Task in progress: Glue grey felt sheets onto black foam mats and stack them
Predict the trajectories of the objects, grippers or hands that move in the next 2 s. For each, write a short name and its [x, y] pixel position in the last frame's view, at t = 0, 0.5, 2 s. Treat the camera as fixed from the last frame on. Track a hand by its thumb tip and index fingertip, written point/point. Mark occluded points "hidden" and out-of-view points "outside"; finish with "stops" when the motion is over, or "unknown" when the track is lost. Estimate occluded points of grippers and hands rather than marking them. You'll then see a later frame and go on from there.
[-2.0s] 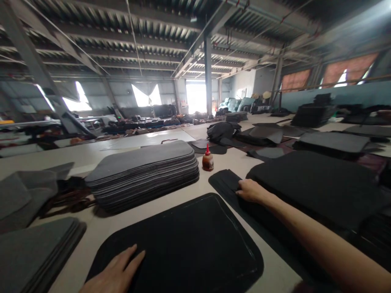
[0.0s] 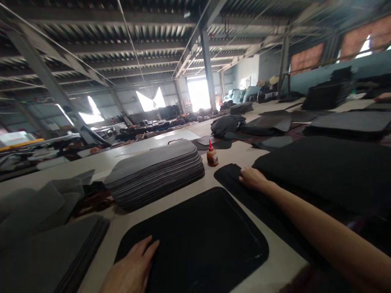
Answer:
narrow black fabric strip: [264, 206] [263, 204] [254, 200]
left hand: [144, 263]/[158, 241] [143, 266]/[158, 242] [243, 190]/[239, 197]
right hand: [238, 177]/[243, 175] [240, 174]/[244, 175] [277, 224]/[270, 220]

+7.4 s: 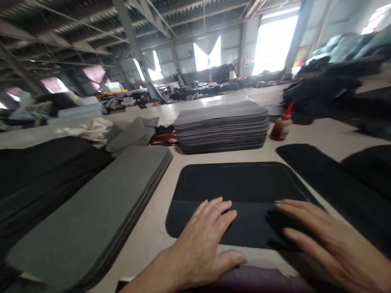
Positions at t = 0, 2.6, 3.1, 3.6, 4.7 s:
glue bottle with red nozzle: [281, 128] [263, 153] [244, 182] [228, 206] [183, 216]
narrow black fabric strip: [247, 224] [221, 245] stops
right hand: [284, 240]/[269, 210] [266, 165]/[257, 153] [260, 192]/[241, 185] [245, 201]/[240, 189] [197, 210]/[192, 207]

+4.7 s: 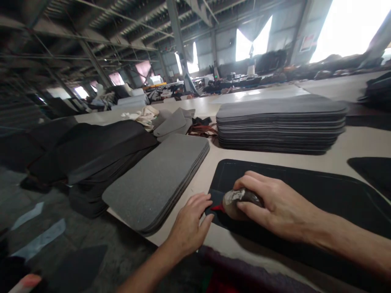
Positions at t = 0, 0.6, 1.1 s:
right hand: [245, 202]/[238, 198] [240, 198]/[239, 198] [240, 195]/[237, 194]

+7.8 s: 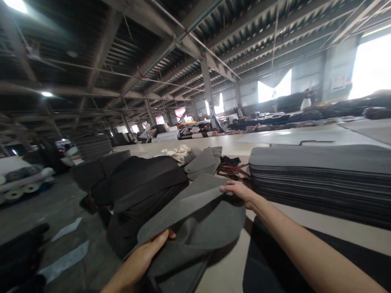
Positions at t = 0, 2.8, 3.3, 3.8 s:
grey felt sheet: [197, 221] [305, 264] outside outside

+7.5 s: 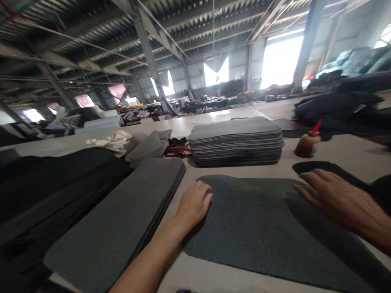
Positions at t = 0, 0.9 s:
left hand: [211, 195]/[212, 192] [230, 203]/[220, 187]
right hand: [296, 191]/[301, 185] [314, 170]/[311, 170]

